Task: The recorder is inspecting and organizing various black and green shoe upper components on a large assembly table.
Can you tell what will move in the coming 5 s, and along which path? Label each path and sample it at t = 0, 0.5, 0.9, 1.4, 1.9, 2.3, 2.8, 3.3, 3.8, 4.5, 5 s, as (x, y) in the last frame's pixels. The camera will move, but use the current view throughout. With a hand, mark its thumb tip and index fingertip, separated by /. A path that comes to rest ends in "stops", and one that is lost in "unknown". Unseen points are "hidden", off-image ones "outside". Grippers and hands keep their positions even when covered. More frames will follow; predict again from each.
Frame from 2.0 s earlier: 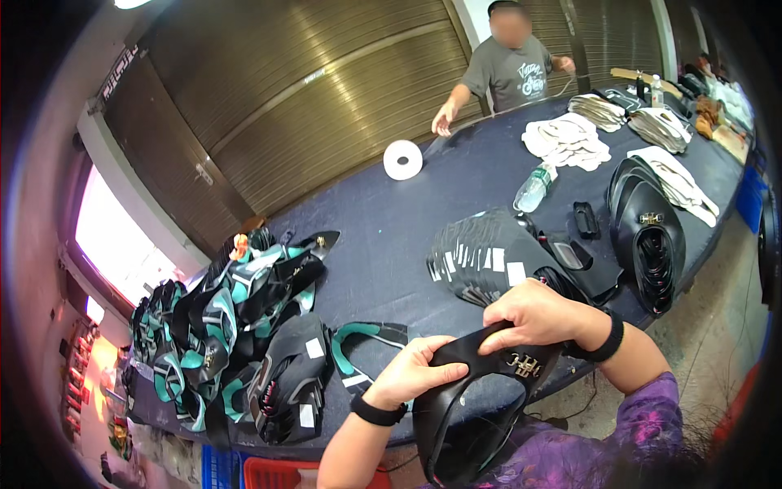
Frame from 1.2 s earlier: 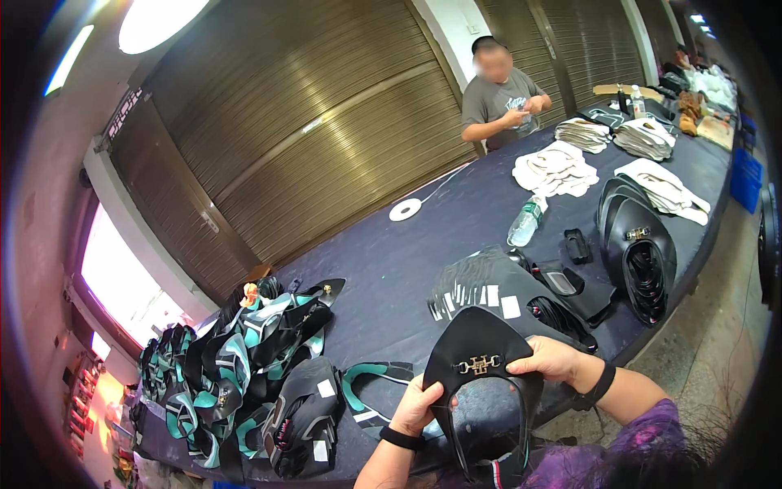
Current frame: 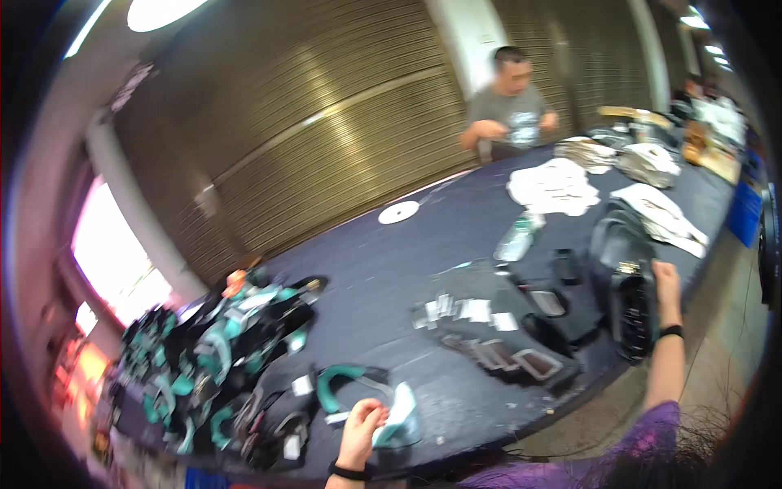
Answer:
black shoe upper with gold buckle and green lining: (373, 397) (373, 397) (406, 388) (399, 389) (405, 384) (404, 385) (423, 361) (403, 369) (405, 407) (416, 387) (413, 394)
dark gray shoe lining with white label: (281, 401) (281, 401) (281, 401) (281, 401) (281, 401) (278, 400) (277, 397) (433, 369) (430, 373) (434, 390) (431, 391)
left hand: (379, 410)/(378, 407) (327, 417)/(333, 397) (354, 400)/(359, 395) (369, 436)/(360, 422) (269, 458)/(255, 442) (268, 449)/(262, 445) (238, 392)/(239, 404) (445, 432)/(442, 418) (355, 403)/(380, 393) (420, 429)/(432, 413) (452, 467)/(435, 442)
right hand: (657, 263)/(656, 270) (673, 279)/(672, 273) (536, 395)/(534, 391) (447, 455)/(430, 428) (433, 458)/(430, 440) (438, 451)/(435, 435) (442, 370)/(434, 345) (462, 449)/(452, 436) (473, 471)/(462, 468) (453, 445)/(435, 418) (453, 448)/(452, 437)

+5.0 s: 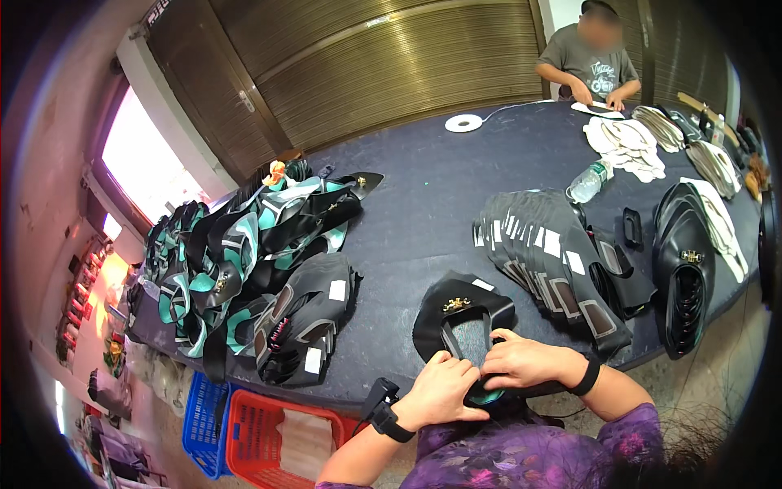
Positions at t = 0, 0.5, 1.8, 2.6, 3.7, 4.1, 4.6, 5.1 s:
black shoe upper with gold buckle and green lining: (458, 320) (458, 323) (463, 328) (465, 337) (466, 336) (465, 335) (460, 333) (472, 350)
dark gray shoe lining with white label: (479, 320) (477, 327) (480, 340) (482, 361) (479, 365) (484, 365) (477, 354) (464, 355)
left hand: (486, 412)/(474, 381) (477, 406)/(474, 386) (479, 402)/(466, 394) (475, 425)/(459, 415) (475, 430)/(456, 419) (479, 430)/(470, 420) (475, 412)/(466, 401) (468, 420)/(470, 412)
right hand: (490, 391)/(491, 378) (494, 402)/(487, 388) (485, 401)/(479, 387) (704, 295)/(637, 210) unknown

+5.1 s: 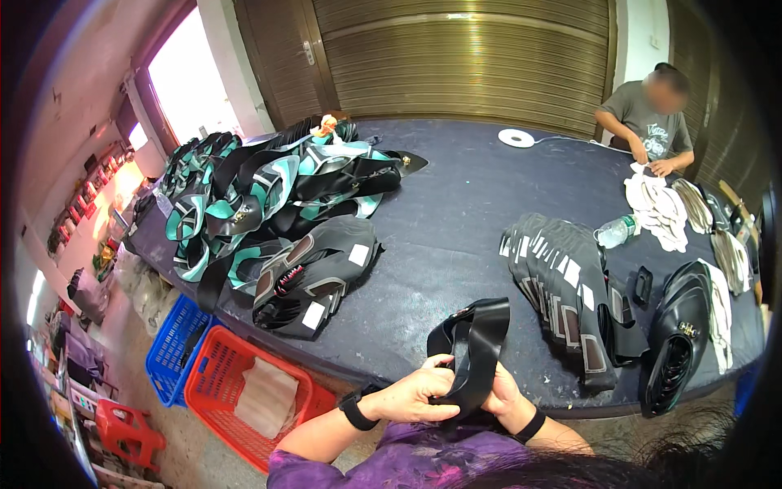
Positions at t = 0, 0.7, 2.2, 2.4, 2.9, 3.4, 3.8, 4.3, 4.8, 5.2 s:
black shoe upper with gold buckle and green lining: (474, 348) (486, 369) (500, 354) (505, 356) (531, 349) (531, 370) (500, 382) (519, 355) (522, 369) (522, 353)
dark gray shoe lining with white label: (462, 352) (481, 360) (511, 338) (520, 366) (538, 355) (540, 385) (522, 410) (536, 401) hidden hidden
left hand: (453, 413)/(457, 406) (451, 401)/(425, 402) (465, 429)/(474, 425) (471, 434)/(478, 429) (492, 403)/(502, 374) (511, 407)/(508, 402) (502, 406)/(508, 406) (524, 393)/(527, 391) (505, 412)/(512, 399) (510, 396)/(513, 391)
right hand: (485, 353)/(465, 351) (508, 358)/(492, 354) (550, 335)/(539, 341) (546, 345)/(559, 327) (521, 434)/(529, 420) (532, 444)/(543, 429) (521, 455)/(531, 440) (537, 444)/(554, 433) (549, 437)/(565, 434) (530, 424)/(536, 411)

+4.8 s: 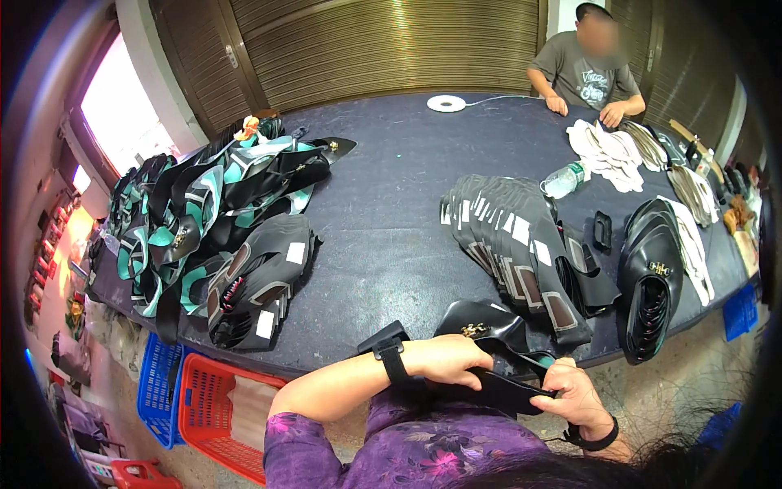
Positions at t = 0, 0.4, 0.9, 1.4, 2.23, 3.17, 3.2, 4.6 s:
black shoe upper with gold buckle and green lining: (486, 340) (481, 323) (464, 334) (455, 342) (458, 378) (430, 392) (430, 392) (467, 428)
dark gray shoe lining with white label: hidden hidden hidden hidden (464, 360) (442, 356) (442, 356) (455, 410)
left hand: (478, 387)/(483, 371) (478, 371)/(480, 365) (432, 348)/(440, 340) (428, 358)/(436, 345) (423, 396)/(448, 383) (408, 384)/(420, 356) (407, 383)/(421, 355) (410, 430)/(444, 444)
right hand: (531, 404)/(548, 398) (508, 394)/(511, 380) (469, 374)/(467, 344) (459, 395)/(455, 366) (481, 390)/(468, 379) (476, 382)/(477, 370) (479, 381)/(479, 370) (490, 423)/(468, 407)

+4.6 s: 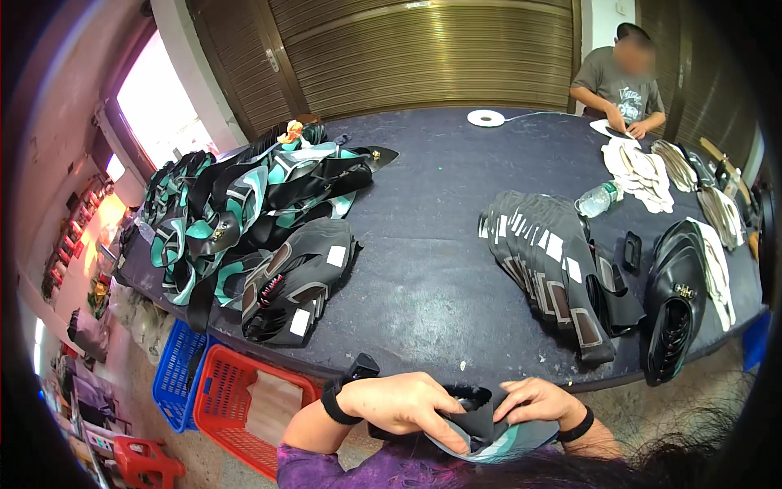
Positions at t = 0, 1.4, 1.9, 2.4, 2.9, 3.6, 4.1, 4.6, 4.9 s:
black shoe upper with gold buckle and green lining: (489, 434) (487, 431) (487, 432) (493, 431) (488, 313) (486, 328) (480, 347) (501, 356) (496, 368)
dark gray shoe lining with white label: (479, 416) (513, 434) (508, 432) (510, 428) (488, 337) (495, 358) (484, 369) (484, 313) (494, 326)
left hand: (434, 431)/(466, 446) (437, 464)/(473, 468) (440, 468)/(476, 474) (442, 458)/(479, 460) (447, 303)/(457, 284) (444, 319)/(455, 300) (442, 333)/(454, 314) (446, 356)/(465, 343) (454, 376)/(471, 350)
right hand: (511, 432)/(491, 415) (517, 443)/(521, 422) (508, 437)/(503, 426) (505, 423)/(500, 414) (537, 338)/(532, 303) (552, 321)/(528, 313) (516, 356)/(505, 347) (522, 355)/(518, 326) (520, 361)/(513, 350)

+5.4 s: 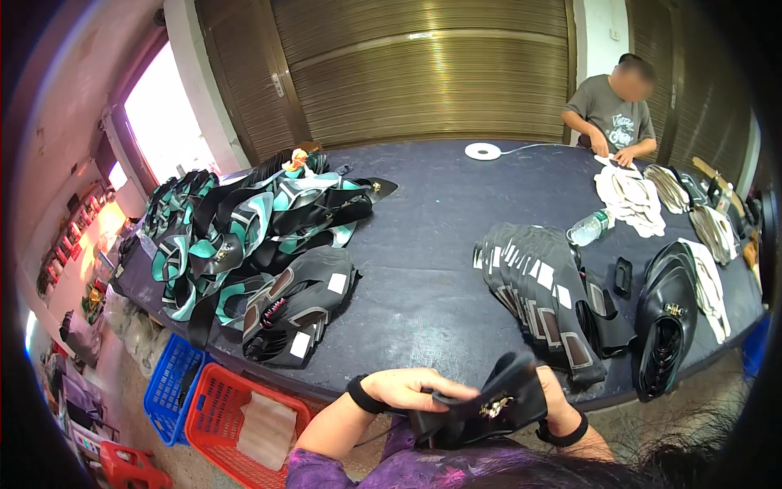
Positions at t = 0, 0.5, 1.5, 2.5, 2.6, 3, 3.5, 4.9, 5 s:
black shoe upper with gold buckle and green lining: (486, 412) (486, 400) (485, 350) (482, 350) (483, 351) (479, 348) (479, 361) stops
dark gray shoe lining with white label: (501, 369) (498, 359) (501, 374) (492, 374) (492, 375) (491, 373) (494, 383) stops
left hand: (446, 410)/(475, 396) (448, 389)/(472, 375) (442, 344)/(458, 324) (441, 341)/(446, 308) (441, 342)/(447, 310) (439, 346)/(448, 319) (454, 343)/(460, 353) (452, 336)/(457, 348) (453, 334)/(456, 349)
right hand: (510, 400)/(507, 394) (517, 382)/(507, 380) (526, 342)/(522, 330) (542, 376)/(518, 333) (532, 379)/(516, 334) (516, 361)/(523, 321) (528, 350)/(518, 334) (512, 368)/(504, 357) (512, 367)/(505, 356)

